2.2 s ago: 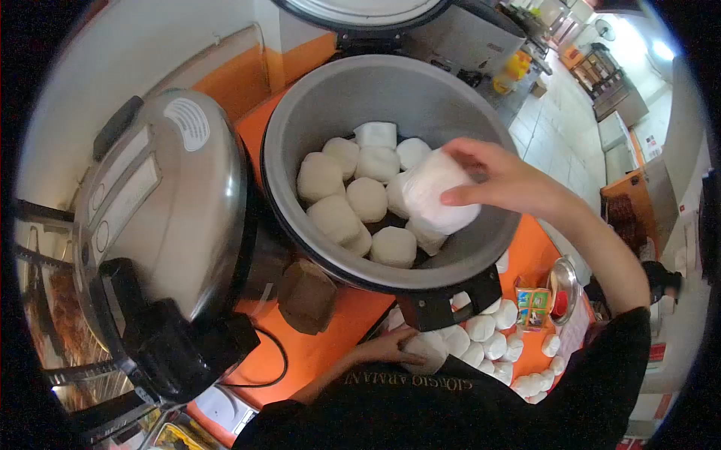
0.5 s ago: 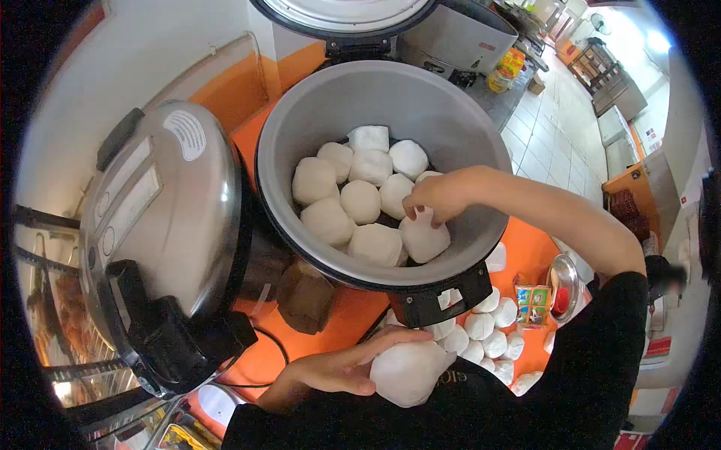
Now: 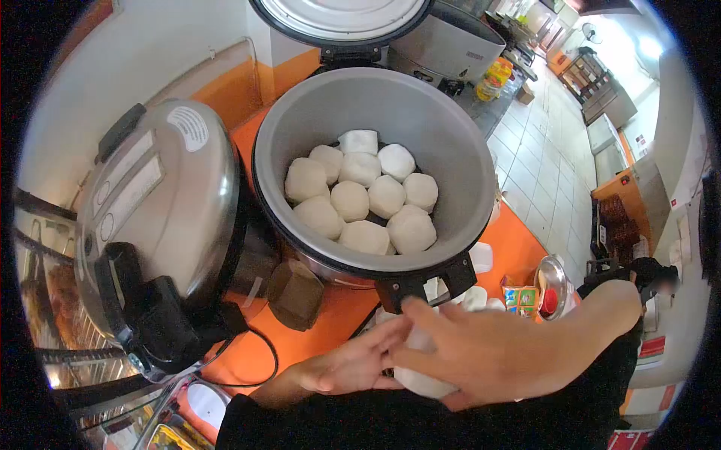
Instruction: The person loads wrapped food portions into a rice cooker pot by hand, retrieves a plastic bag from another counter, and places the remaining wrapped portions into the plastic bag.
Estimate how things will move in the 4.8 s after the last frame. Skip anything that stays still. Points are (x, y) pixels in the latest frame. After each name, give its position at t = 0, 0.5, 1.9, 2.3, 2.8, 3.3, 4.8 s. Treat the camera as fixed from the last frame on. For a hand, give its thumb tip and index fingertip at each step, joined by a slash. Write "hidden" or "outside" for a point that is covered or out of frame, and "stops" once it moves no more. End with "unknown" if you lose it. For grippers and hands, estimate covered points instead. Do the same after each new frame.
white wrapped food portion: (426, 362) (429, 194) stops
white wrapped food portion: hidden hidden (376, 323) (358, 321) (354, 315) (354, 317) (378, 309)
white wrapped food portion: hidden (429, 322) (429, 322) (451, 311) (481, 288) (534, 237) (369, 136)
left hand: (323, 379)/(409, 311) (337, 390)/(412, 349) (401, 337)/(394, 319) (368, 333)/(361, 316) (357, 321)/(351, 304) (363, 325)/(352, 308) (352, 409)/(355, 330)
right hand: (452, 393)/(398, 348) (444, 194)/(416, 190) (438, 340)/(446, 301) (452, 312)/(459, 289) (453, 286)/(464, 267) (534, 244)/(540, 193) (336, 195)/(320, 163)

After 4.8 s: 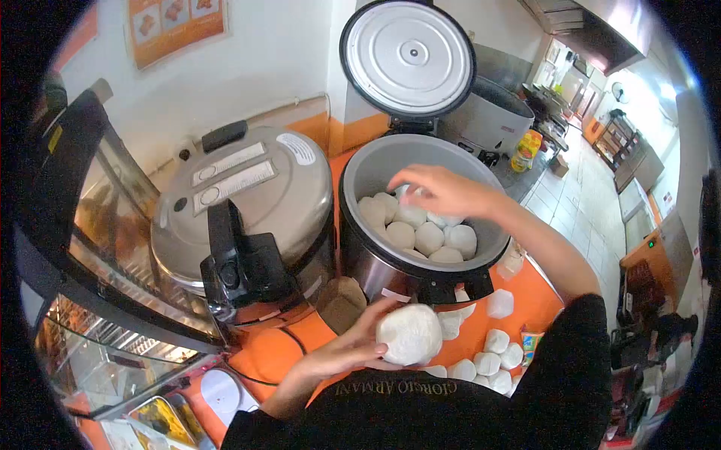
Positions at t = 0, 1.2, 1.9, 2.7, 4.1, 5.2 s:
white wrapped food portion: (409, 334) (452, 208) stops
white wrapped food portion: (447, 326) (447, 326) (449, 322) (506, 280) (395, 192) (405, 186)
white wrapped food portion: (419, 347) (419, 347) (419, 347) (419, 347) (429, 346) (487, 326)
left hand: (395, 346)/(403, 300) (379, 367)/(414, 339) (438, 365)/(445, 355) (489, 296)/(528, 256) (372, 210)/(372, 186) (419, 177)/(419, 154)
right hand: (405, 204)/(396, 186) (445, 191)/(440, 181) (444, 336)/(446, 319) (530, 330)/(518, 310) (417, 354)/(432, 330) (479, 334)/(499, 316)

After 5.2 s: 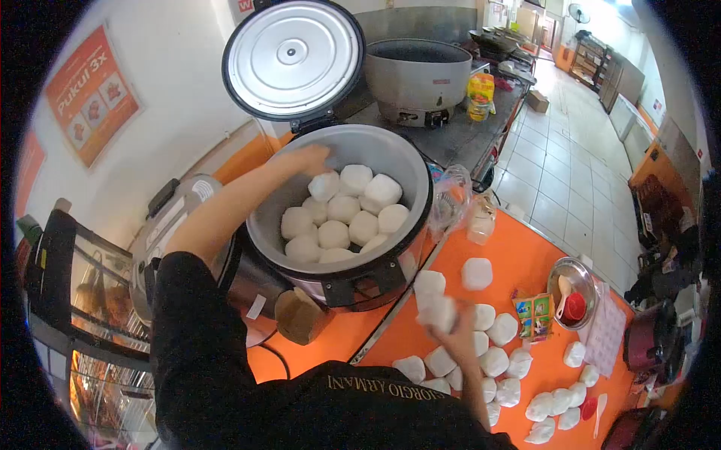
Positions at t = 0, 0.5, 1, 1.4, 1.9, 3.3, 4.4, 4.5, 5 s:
white wrapped food portion: (437, 313) (365, 175) (307, 199) (314, 204) (314, 205) (308, 202) stops
white wrapped food portion: (409, 369) (409, 369) (409, 369) (409, 369) (409, 369) (377, 360) (287, 327) (277, 319) (285, 226)
white wrapped food portion: (440, 360) (440, 360) (440, 360) (440, 360) (440, 360) (440, 360) (350, 234) stops
left hand: (332, 171)/(330, 147) (364, 180)/(369, 158) (304, 200)/(313, 179) (316, 203)/(320, 186) (307, 211)/(328, 191) (376, 360)/(375, 345) (264, 317)/(273, 299) (249, 313)/(261, 291) (222, 289)/(231, 245)
right hand: (429, 323)/(457, 296) (410, 261)/(437, 217) (465, 320)/(481, 299) (463, 329)/(478, 307) (455, 330)/(469, 306) (391, 372)/(399, 344) (352, 241)/(357, 222) (346, 234)/(353, 221) (288, 246)/(266, 209)

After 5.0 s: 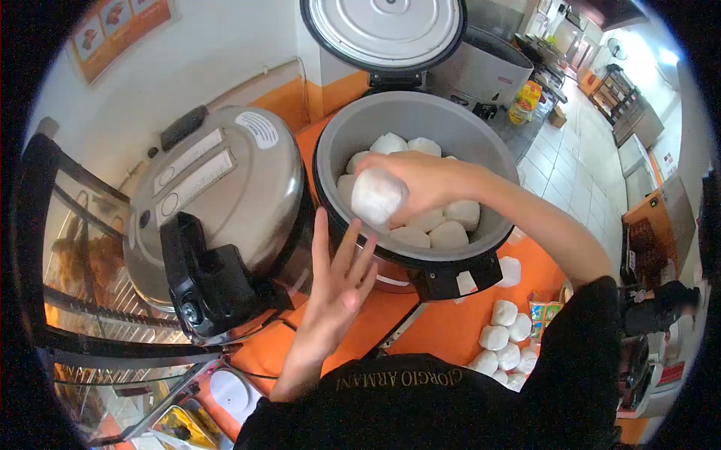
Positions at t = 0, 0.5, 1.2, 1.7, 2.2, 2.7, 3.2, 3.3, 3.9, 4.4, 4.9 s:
white wrapped food portion: (465, 282) (465, 282) (457, 280) (478, 335) (496, 222) (412, 171) (418, 177) (419, 179) stops
white wrapped food portion: (505, 313) (505, 313) (505, 313) (505, 313) (505, 313) (505, 313) (505, 313) (505, 313) (505, 313) (489, 318) (388, 341)
left hand: (358, 289)/(323, 211) (386, 327)/(366, 242) (426, 347)/(430, 340) (466, 339)/(466, 323) (435, 351)/(443, 333) (383, 332)/(381, 309) (370, 342)/(369, 322) (364, 341)/(362, 321) (387, 342)/(390, 328) (451, 346)/(451, 326) (380, 337)/(392, 326)
right hand: (392, 222)/(363, 170) (392, 216)/(384, 178) (459, 283)/(468, 257) (477, 339)/(472, 320) (479, 254)/(491, 186) (419, 170)/(410, 150) (421, 164)/(403, 163) (419, 170)/(399, 173) (548, 257)/(548, 256) (491, 330)/(500, 301) (494, 331)/(499, 310)

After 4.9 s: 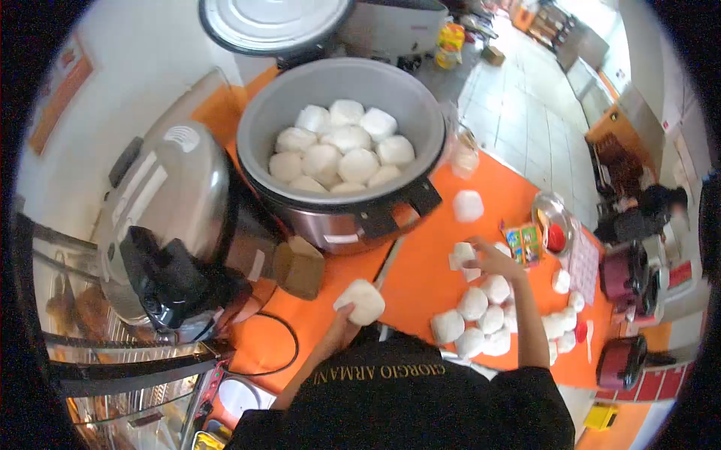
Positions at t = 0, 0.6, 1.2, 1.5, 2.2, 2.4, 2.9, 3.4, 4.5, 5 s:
white wrapped food portion: (360, 301) (335, 292) (278, 119) (281, 138) stops
white wrapped food portion: (464, 259) (285, 168) stops
white wrapped food portion: (472, 303) (472, 303) hidden hidden (470, 308) (472, 293) (370, 298) (331, 295) (375, 179) (378, 176)
white wrapped food portion: (447, 326) (447, 326) (447, 326) (447, 326) (447, 326) (447, 326) (446, 327) (330, 154) (325, 186) (325, 186)
left hand: (349, 299)/(362, 286) (317, 291)/(319, 277) (248, 288)/(244, 211) (268, 290)/(255, 218) (405, 289)/(404, 282) (432, 301)/(434, 293) (371, 289)/(366, 277) (318, 281)/(331, 277) (294, 287)/(319, 232) (388, 284)/(396, 279)
right hand: (466, 264)/(466, 243) (290, 167)/(297, 157) (263, 125)/(281, 98) (279, 131)/(293, 122) (470, 310)/(462, 296) (467, 298)/(474, 280) (447, 338)/(435, 312) (344, 173)/(324, 130) (380, 177)/(360, 172) (486, 263)/(498, 246)

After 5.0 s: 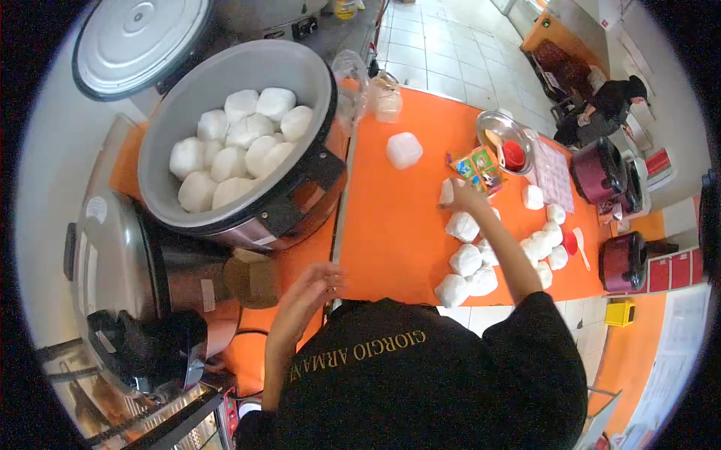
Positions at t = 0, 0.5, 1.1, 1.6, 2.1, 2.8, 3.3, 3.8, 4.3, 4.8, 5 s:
white wrapped food portion: (453, 192) (364, 268) (309, 278) (238, 295) (257, 101) (278, 97) stops
white wrapped food portion: (463, 225) (433, 190) (317, 80) (294, 119) stops
white wrapped food portion: (488, 220) (488, 220) (488, 220) (488, 220) (488, 220) (488, 220) (383, 241) (347, 266) (308, 280) (272, 275) (254, 217)
white wrapped food portion: (465, 260) (465, 260) (465, 260) (465, 260) (465, 260) (465, 260) (465, 260) (457, 200) (211, 94) (149, 119) (149, 119)
left hand: (321, 278)/(333, 266) (365, 268)/(355, 250) (300, 277)/(302, 264) (213, 308)/(224, 281) (200, 277)/(176, 223) (287, 280)/(293, 265) (397, 256)/(381, 235) (333, 279)/(321, 256) (275, 306)/(259, 269) (212, 302)/(188, 252) (180, 302)/(168, 242)
right hand: (444, 204)/(452, 181) (442, 233)/(442, 200) (318, 103)/(287, 58) (226, 140)/(222, 141) (261, 104)/(236, 99) (487, 198)/(491, 195) (457, 259)/(454, 221) (453, 183)/(456, 177) (224, 103)/(199, 78) (195, 296)/(150, 284) (206, 223)/(162, 233)

